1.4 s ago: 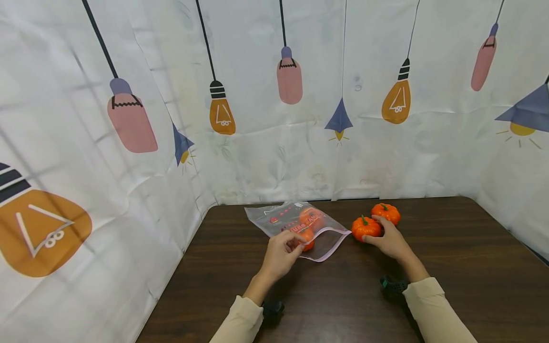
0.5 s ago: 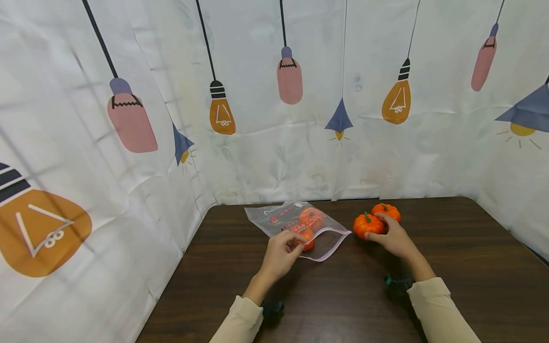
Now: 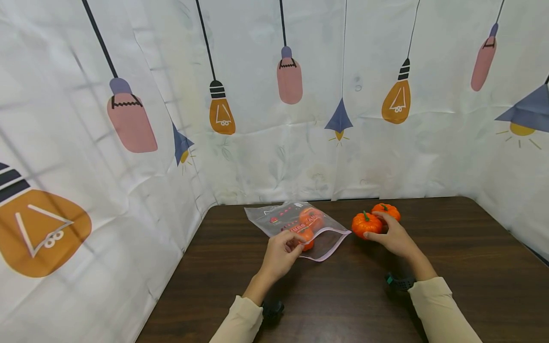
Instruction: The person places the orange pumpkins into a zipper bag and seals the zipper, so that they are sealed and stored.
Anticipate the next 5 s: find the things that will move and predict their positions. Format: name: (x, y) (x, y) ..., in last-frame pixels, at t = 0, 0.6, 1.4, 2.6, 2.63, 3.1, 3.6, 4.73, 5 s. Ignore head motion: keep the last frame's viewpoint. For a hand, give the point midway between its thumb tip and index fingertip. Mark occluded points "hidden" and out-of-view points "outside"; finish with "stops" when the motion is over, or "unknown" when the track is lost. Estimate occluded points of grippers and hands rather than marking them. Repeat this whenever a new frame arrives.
small orange pumpkin: (366, 226) (365, 226) (360, 225) (354, 229) (354, 229) (352, 231) (350, 234) (345, 247) (343, 251)
right hand: (363, 224) (360, 224) (358, 223) (352, 228) (352, 228) (349, 231) (347, 233) (341, 245) (339, 249)

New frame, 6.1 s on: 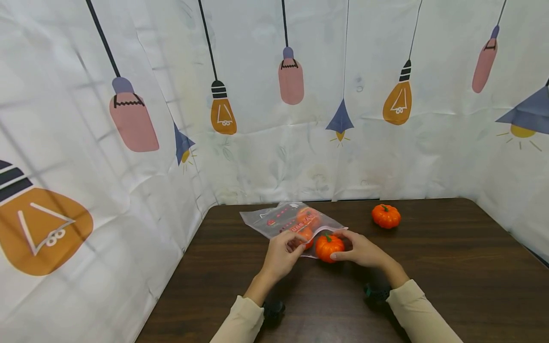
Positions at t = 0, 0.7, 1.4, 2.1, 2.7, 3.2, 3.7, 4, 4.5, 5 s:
small orange pumpkin: (329, 248) (325, 248) (323, 246) (324, 243) (324, 242) (323, 239) (318, 236) stops
right hand: (325, 247) (320, 246) (316, 245) (321, 244) (324, 244) (327, 246) (321, 246) (319, 248) (334, 238) (359, 224)

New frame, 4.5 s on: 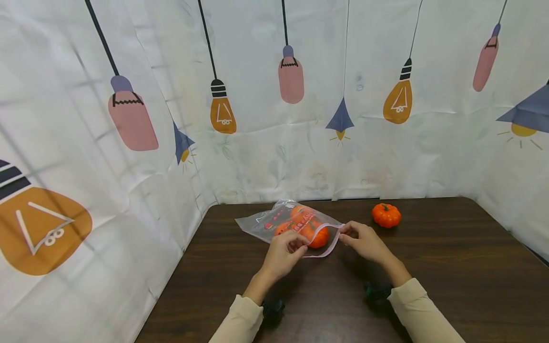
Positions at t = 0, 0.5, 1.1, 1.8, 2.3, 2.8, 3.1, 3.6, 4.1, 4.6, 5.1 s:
right hand: (334, 237) (359, 224) (384, 217) (395, 223) (394, 223) (388, 217) (387, 215) (384, 214) (385, 216) (387, 216) (389, 217)

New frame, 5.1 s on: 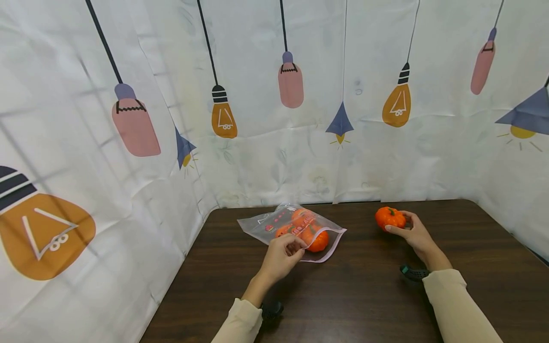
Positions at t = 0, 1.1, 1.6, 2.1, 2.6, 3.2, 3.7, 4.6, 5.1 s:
small orange pumpkin: (390, 219) (388, 227) (385, 227) (377, 221) (361, 224) (345, 235) (340, 242) (330, 254) (326, 256)
right hand: (390, 220) (387, 229) (383, 227) (376, 221) (358, 225) (340, 237) (336, 244) (326, 255) (320, 257)

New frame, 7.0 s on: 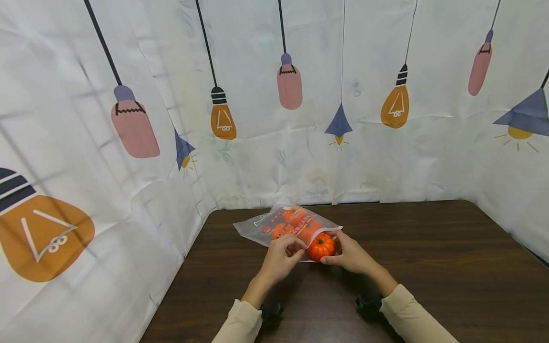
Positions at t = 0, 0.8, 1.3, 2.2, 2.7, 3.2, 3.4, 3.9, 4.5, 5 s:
small orange pumpkin: (322, 248) (321, 248) (321, 247) (315, 250) (311, 250) (308, 249) (315, 246) stops
left hand: (297, 253) (300, 255) (301, 255) (303, 258) (305, 259) (306, 260) (308, 260) (310, 262) (320, 271) (313, 271)
right hand: (318, 249) (316, 250) (318, 250) (315, 255) (312, 258) (313, 256) (317, 252) (330, 242) (339, 233) (326, 255)

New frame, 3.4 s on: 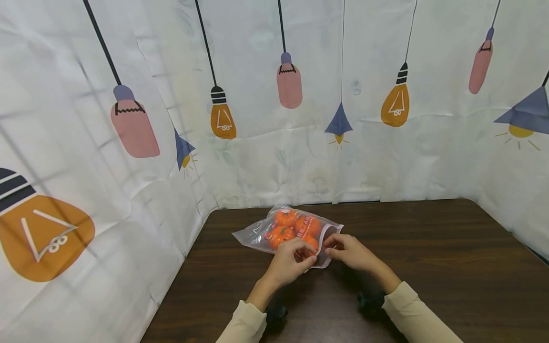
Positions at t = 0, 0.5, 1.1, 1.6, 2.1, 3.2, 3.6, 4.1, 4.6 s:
clear plastic zipper bag: (291, 232) (291, 233) (291, 236) (291, 236) (292, 236) (293, 237) (296, 237) (301, 241) (305, 242)
left hand: (309, 260) (310, 261) (320, 270) (313, 270) (315, 273) (318, 269) (317, 268) (321, 271) (324, 273)
right hand: (317, 252) (331, 241) (339, 233) (327, 255) (322, 273) (323, 271) (328, 268) (335, 264) (342, 260)

